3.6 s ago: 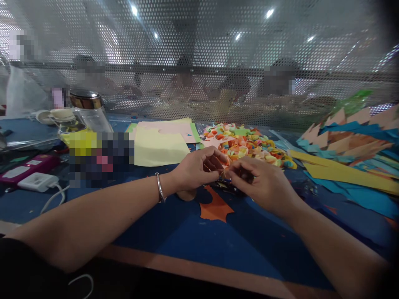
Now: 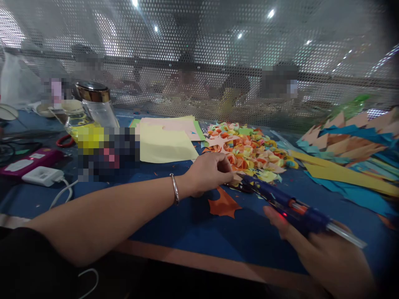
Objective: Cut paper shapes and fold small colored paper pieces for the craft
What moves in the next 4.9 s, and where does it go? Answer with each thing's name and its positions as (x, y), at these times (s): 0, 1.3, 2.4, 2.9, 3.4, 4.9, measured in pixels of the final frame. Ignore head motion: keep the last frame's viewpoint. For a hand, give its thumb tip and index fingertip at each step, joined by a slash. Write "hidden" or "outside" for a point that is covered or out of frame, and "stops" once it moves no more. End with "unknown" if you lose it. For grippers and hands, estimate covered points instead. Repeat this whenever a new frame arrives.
small folded peach paper piece: (236, 179) (236, 181) (239, 182) (238, 176) (238, 175) (250, 186)
dark blue hot glue gun: (293, 212) (290, 213) (302, 213) (319, 218) (344, 225) (344, 225)
left hand: (234, 179)/(228, 176) (240, 182)/(228, 178) (235, 183)/(230, 181) (235, 177)/(228, 175) (237, 177)/(229, 174) (248, 189)/(241, 177)
right hand: (276, 216)/(261, 210) (286, 222)/(253, 217) (293, 218)/(262, 214) unknown

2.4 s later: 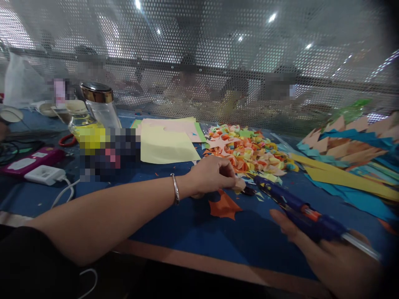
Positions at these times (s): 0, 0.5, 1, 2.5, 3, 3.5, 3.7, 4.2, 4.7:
small folded peach paper piece: (240, 184) (239, 178) (239, 177) (250, 188) (254, 188) (248, 200) stops
dark blue hot glue gun: (302, 216) (319, 221) (345, 228) stops
left hand: (236, 185)/(231, 183) (236, 179)/(229, 177) (238, 179)/(230, 175) (249, 191)/(242, 179) (233, 173)/(233, 164) (215, 158)/(224, 151) (213, 157)/(222, 148) (214, 156)/(227, 151) (216, 169)/(221, 169)

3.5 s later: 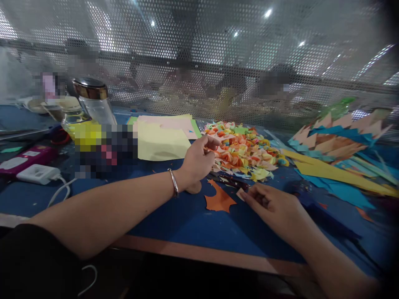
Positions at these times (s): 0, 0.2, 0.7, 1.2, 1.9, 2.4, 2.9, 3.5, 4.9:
dark thread snips: (234, 181) (234, 181) (234, 181) (234, 181) (233, 186) (256, 171) (244, 162) (245, 159) (237, 162)
thin blue paintbrush: hidden hidden hidden hidden hidden hidden (233, 127) (215, 220) (215, 220)
left hand: (210, 155)/(219, 148) (209, 154)/(218, 145) (210, 153)/(222, 148) (212, 166)/(217, 165) (219, 177)/(223, 181) (203, 169)/(207, 173) (206, 135)/(214, 134) (191, 187)/(201, 197) (209, 184)/(211, 186)
right hand: (237, 192)/(252, 206) (242, 191)/(253, 203) (238, 192)/(253, 206) (246, 191)/(252, 200) (241, 183)/(242, 188) (264, 171)/(265, 178) (245, 161)/(241, 164) (248, 151)/(245, 156) (238, 162)/(234, 165)

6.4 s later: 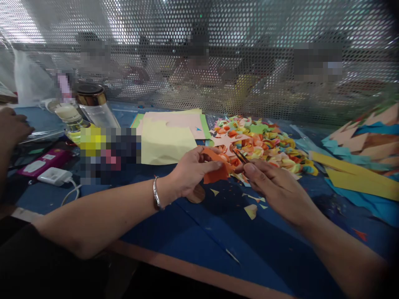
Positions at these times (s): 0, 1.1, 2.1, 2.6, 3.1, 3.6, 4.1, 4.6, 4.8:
scalloped orange paper sheet: (216, 167) (216, 164) (217, 165) (217, 167) (217, 170) (219, 172) (219, 174) (220, 176) (221, 177)
dark thread snips: (244, 161) (236, 168) stops
left hand: (227, 163)/(218, 154) (228, 162)/(216, 147) (229, 163)/(217, 150) (229, 164)/(217, 151) (230, 166)/(217, 153) (230, 167)/(218, 154) (231, 169)/(219, 156) (232, 171)/(220, 158) (233, 172)/(220, 158)
right hand: (242, 165)/(240, 180) (234, 174)/(244, 190) (239, 171)/(246, 189) (239, 172)/(249, 190) (239, 172)/(248, 191) (237, 174)/(253, 193) stops

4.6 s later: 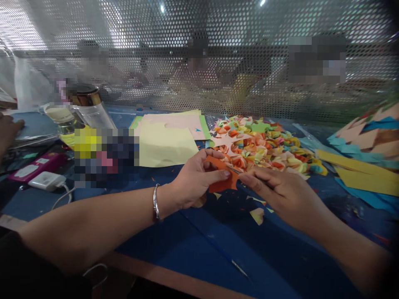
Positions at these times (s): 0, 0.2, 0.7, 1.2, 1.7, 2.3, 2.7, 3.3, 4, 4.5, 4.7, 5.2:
scalloped orange paper sheet: (223, 179) (223, 180) (224, 181) (227, 182) (228, 184) (229, 187) (230, 188) (232, 189) (235, 192) (236, 194) stops
left hand: (235, 173)/(221, 159) (236, 173)/(222, 159) (234, 170)/(226, 171) (240, 174)/(228, 173) (242, 176)/(229, 175) (241, 179)/(232, 180) (239, 178)/(235, 181) (242, 173)/(224, 174) (242, 177)/(229, 177) (245, 180)/(228, 179) (242, 177)/(226, 175) (241, 175)/(224, 176)

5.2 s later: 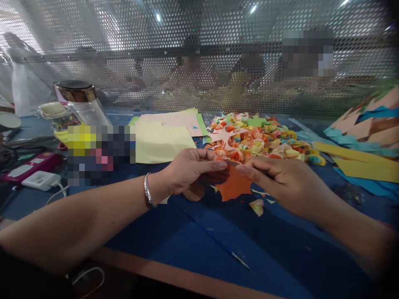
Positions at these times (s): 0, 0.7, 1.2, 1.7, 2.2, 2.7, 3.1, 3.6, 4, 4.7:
scalloped orange paper sheet: (234, 184) (236, 187) (238, 188) (239, 189) (240, 191) (232, 185) (202, 161) hidden hidden hidden
dark thread snips: (235, 164) (235, 165) (234, 165) (234, 165) (233, 166) (234, 164) (234, 167) (242, 180) (235, 179) (247, 193)
small orange paper cutout: hidden hidden hidden hidden hidden hidden (209, 137) (227, 165) (221, 151) (240, 164)
left hand: (237, 163)/(220, 167) (239, 166)/(222, 169) (239, 167)/(223, 169) (240, 167)/(224, 170) (240, 170)/(224, 172) (233, 166)/(219, 165) (213, 140)/(214, 137) (232, 170)/(234, 166) (221, 148)/(217, 146) (242, 161)/(233, 161)
right hand: (237, 169)/(261, 186) (236, 168)/(258, 186) (238, 169)/(258, 186) (238, 169)/(258, 186) (237, 170)/(259, 187) (238, 168)/(260, 186) (234, 172)/(256, 188) (226, 186)/(237, 189) (227, 184)/(241, 185) (244, 158)/(242, 166)

